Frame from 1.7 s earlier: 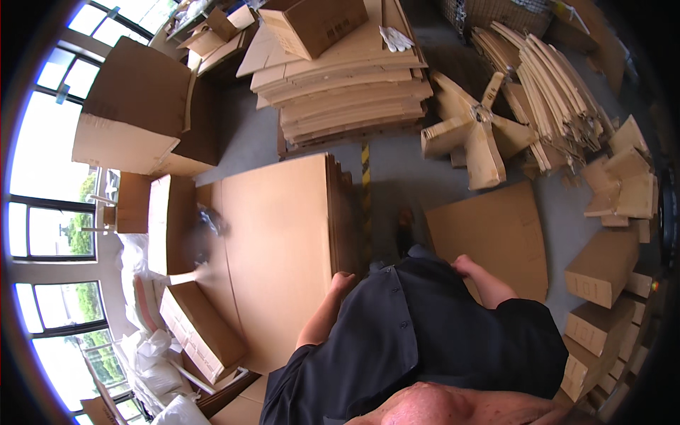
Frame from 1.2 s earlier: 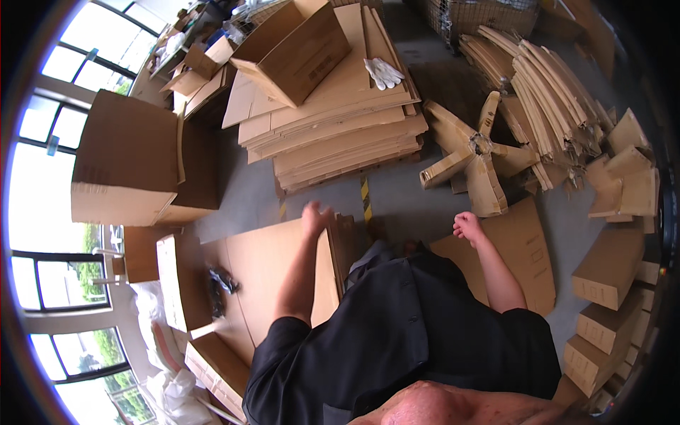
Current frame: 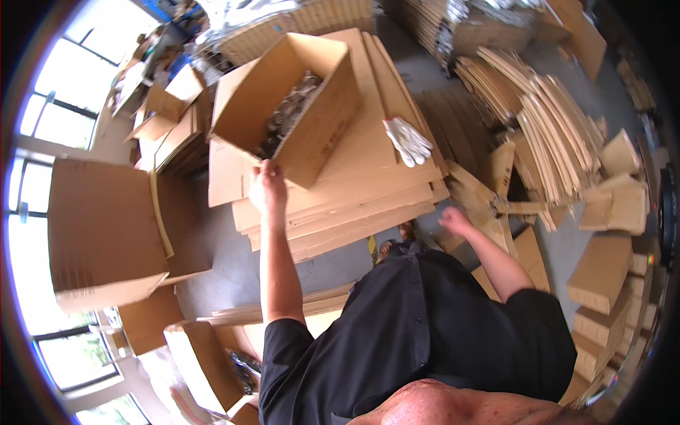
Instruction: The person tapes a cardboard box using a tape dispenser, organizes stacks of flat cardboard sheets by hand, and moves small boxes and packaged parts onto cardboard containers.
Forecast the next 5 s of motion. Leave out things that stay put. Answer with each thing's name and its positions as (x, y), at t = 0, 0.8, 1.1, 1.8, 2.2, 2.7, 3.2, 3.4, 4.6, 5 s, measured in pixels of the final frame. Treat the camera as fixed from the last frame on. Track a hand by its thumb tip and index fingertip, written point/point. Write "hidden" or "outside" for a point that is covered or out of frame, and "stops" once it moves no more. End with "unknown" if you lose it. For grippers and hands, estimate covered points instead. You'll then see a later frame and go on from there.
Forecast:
open cardboard box of bagged parts: (289, 106) (274, 130) (275, 130) (276, 122) (282, 120) (281, 119) (278, 121) (278, 121) (313, 127) (320, 131)
white work gloves: (408, 141) (401, 143) (442, 133) (440, 189) (455, 204) (504, 217) stops
left hand: (276, 168)/(273, 169) (261, 185)/(249, 185) (259, 186)/(246, 186) (259, 180)/(246, 180) (264, 178)/(255, 170) (262, 177)/(252, 174) (239, 163)/(220, 167) (241, 168)/(242, 167) (350, 191)/(342, 196) (362, 188)/(351, 196)
right hand: (439, 221)/(443, 216) (414, 162)/(410, 161) (446, 146)/(444, 142) (437, 202)/(438, 199) (457, 213)/(458, 209) (502, 220)/(509, 216) (446, 248)/(447, 252) (443, 240)/(443, 243) (368, 58)/(370, 55) (337, 55)/(339, 55)

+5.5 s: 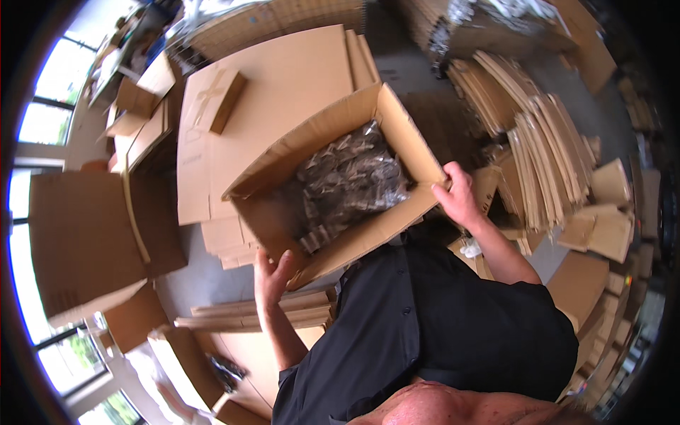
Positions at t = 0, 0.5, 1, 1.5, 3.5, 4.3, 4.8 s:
open cardboard box of bagged parts: (338, 186) (351, 186) (408, 153) (482, 123) (455, 143) stops
left hand: (288, 253)/(279, 244) (251, 239)/(249, 241) (266, 168)/(259, 170) (427, 60)/(413, 59) (360, 152)/(355, 134) (335, 217)/(326, 195) (323, 191)/(321, 190)
right hand: (438, 184)/(446, 174) (415, 166)/(426, 173) (462, 169)/(465, 178) (490, 170)/(489, 179) (432, 250)/(432, 257) (423, 261)/(422, 268) (427, 278)/(425, 283)

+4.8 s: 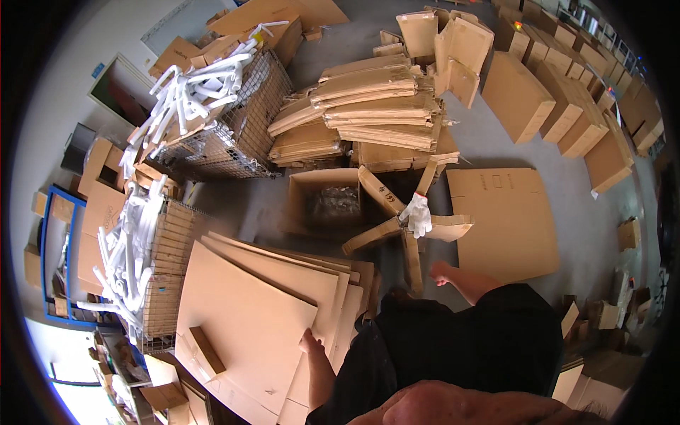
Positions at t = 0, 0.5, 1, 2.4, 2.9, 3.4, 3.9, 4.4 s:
small taped cardboard box: (201, 354) (201, 354) (201, 354) (233, 360) (249, 358) (251, 362) (268, 354) (286, 365)
left hand: (308, 333)/(308, 333) (297, 351)/(304, 344) (301, 354)/(308, 354) (249, 381)/(253, 382) (235, 378)/(234, 381) (210, 346)/(211, 354) (251, 364)/(251, 377) (311, 379)/(318, 392)
right hand: (429, 277)/(434, 281) (413, 289)/(418, 292) (418, 293)/(423, 295) (329, 313)/(313, 289) (331, 316)/(314, 291) (326, 321)/(310, 296) (328, 318)/(313, 296) (321, 305)/(309, 293)

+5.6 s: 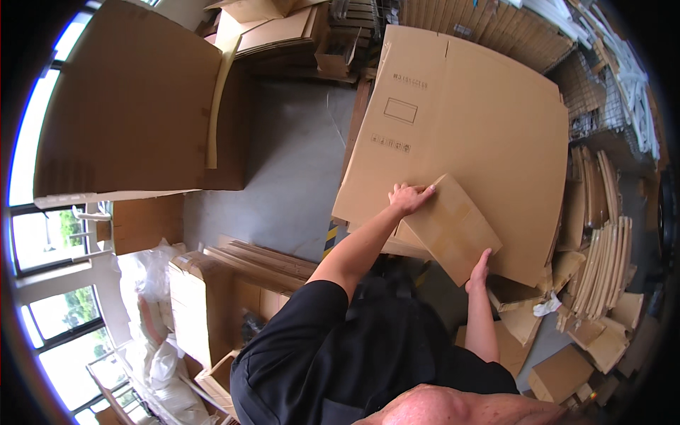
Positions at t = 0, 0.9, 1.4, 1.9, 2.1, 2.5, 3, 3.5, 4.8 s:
small taped cardboard box: (450, 228) (407, 245) (279, 190) (275, 157) (290, 139) (307, 113) (294, 59) (290, 36) hidden
left hand: (434, 191)/(422, 188) (369, 204)/(376, 209) (240, 164)/(253, 173) (238, 134)/(248, 146) (255, 114)/(263, 129) (276, 89)/(279, 106) (270, 42)/(271, 55) (275, 63)/(271, 69) (376, 174)/(360, 180)
right hand: (492, 248)/(480, 248) (437, 272)/(446, 268) (286, 186)/(308, 181) (287, 144)/(304, 140) (305, 125)/(316, 125) (324, 96)/(332, 101) (307, 38)/(315, 42) (303, 73)/(313, 75) (254, 199)/(254, 199)

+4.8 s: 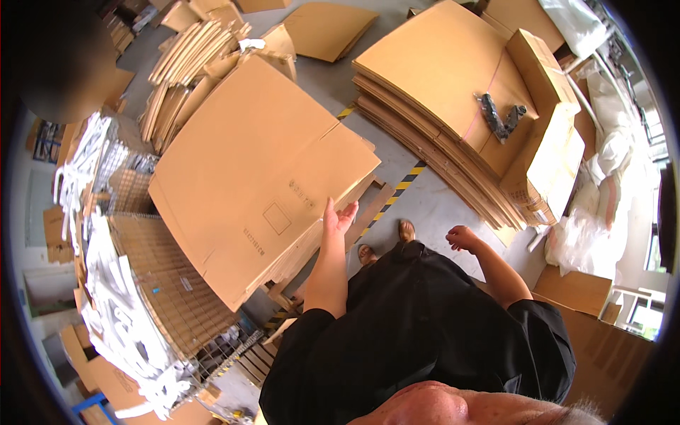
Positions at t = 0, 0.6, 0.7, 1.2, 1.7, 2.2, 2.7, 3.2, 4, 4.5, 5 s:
second bundle of flattened cartons: hidden hidden hidden hidden hidden hidden hidden (341, 0) (341, 0) (341, 0) (356, 3)
left hand: (327, 197)/(345, 203) (308, 209)/(321, 207) (306, 208)/(321, 206) (319, 161)/(295, 170) (272, 108)/(248, 116) (259, 112)/(233, 113) (251, 107)/(224, 113) (312, 39)/(308, 43) (348, 7)/(347, 10) outside/(380, 1) outside
right hand: (447, 238)/(448, 239) (461, 185)/(463, 189) (457, 153)/(457, 158) (453, 129)/(457, 133) (415, 105)/(420, 108) (383, 75)/(387, 77) (368, 60)/(371, 64) (391, 23)/(392, 25) outside/(398, 4) (383, 11)/(387, 14) (370, 15)/(376, 22)

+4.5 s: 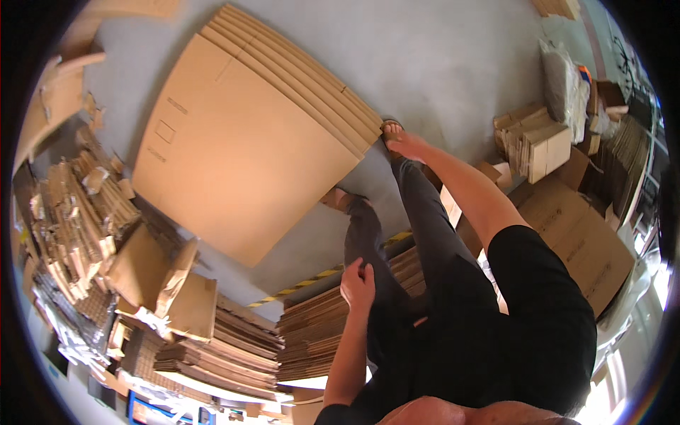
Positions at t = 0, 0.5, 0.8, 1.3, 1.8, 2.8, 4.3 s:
first bundle of flattened cartons: (244, 149) (252, 161) (252, 163) (236, 205) (195, 265) (181, 272) (205, 347)
second bundle of flattened cartons: (308, 69) (333, 101) (329, 100) (192, 260) (178, 375) (162, 349) (193, 279)
left hand: (366, 266)/(361, 262) (363, 275)/(363, 273) (347, 246)/(348, 247) (313, 223)/(280, 229) (249, 343)/(231, 339) (240, 343)/(234, 348) outside
right hand: (388, 144)/(395, 140) (364, 94)/(373, 98) (368, 98)/(375, 105) (343, 190)/(348, 172) (248, 334)/(232, 289) (218, 309)/(184, 275) (206, 233)/(182, 194)

